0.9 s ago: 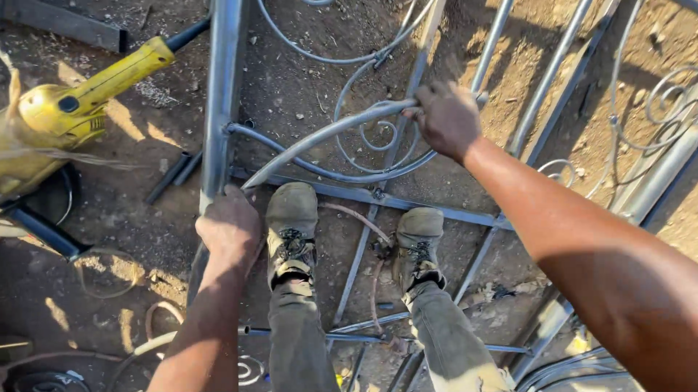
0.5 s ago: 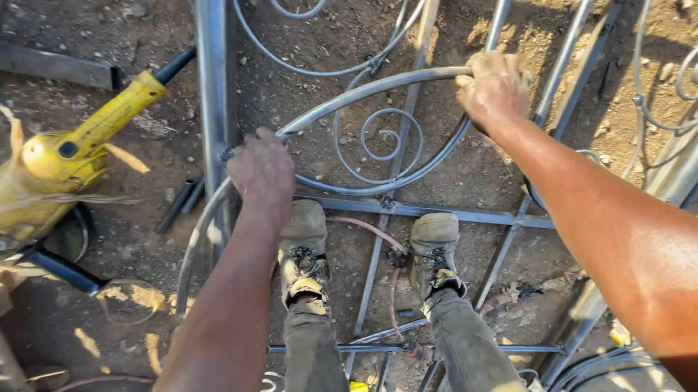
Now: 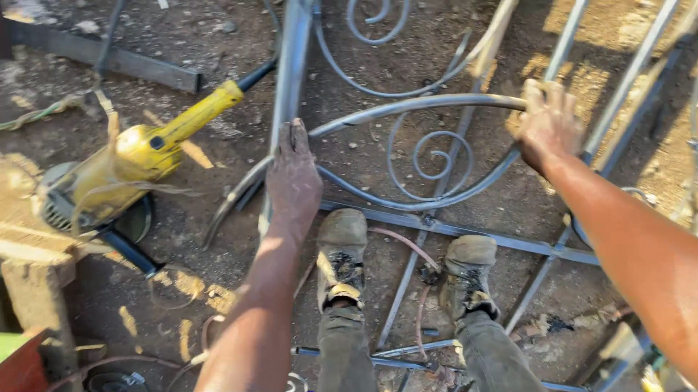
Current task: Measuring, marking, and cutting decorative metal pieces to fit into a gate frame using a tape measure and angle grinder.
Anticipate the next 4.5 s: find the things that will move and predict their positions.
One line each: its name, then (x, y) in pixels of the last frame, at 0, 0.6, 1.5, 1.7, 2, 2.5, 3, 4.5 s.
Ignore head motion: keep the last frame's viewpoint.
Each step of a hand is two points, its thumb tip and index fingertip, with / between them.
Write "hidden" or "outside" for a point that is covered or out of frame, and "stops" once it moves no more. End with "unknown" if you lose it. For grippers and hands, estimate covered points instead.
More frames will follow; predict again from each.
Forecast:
curved steel tube: (354, 118) (393, 120) stops
yellow angle grinder: (133, 161) (133, 161) (157, 170) (153, 163) (155, 150) (156, 152) (158, 155) (454, 329)
left hand: (304, 161)/(296, 122) (108, 239)/(58, 240) (123, 246)/(79, 245) (143, 238)/(101, 230) (144, 225)/(141, 226) (117, 252)/(101, 237) (116, 243)/(92, 258) outside
right hand: (524, 118)/(529, 86) (469, 250)/(484, 215) (456, 318)/(458, 286) (476, 321)/(485, 294) (315, 246)/(306, 219) (182, 114)/(165, 101) (182, 115)/(169, 108) outside

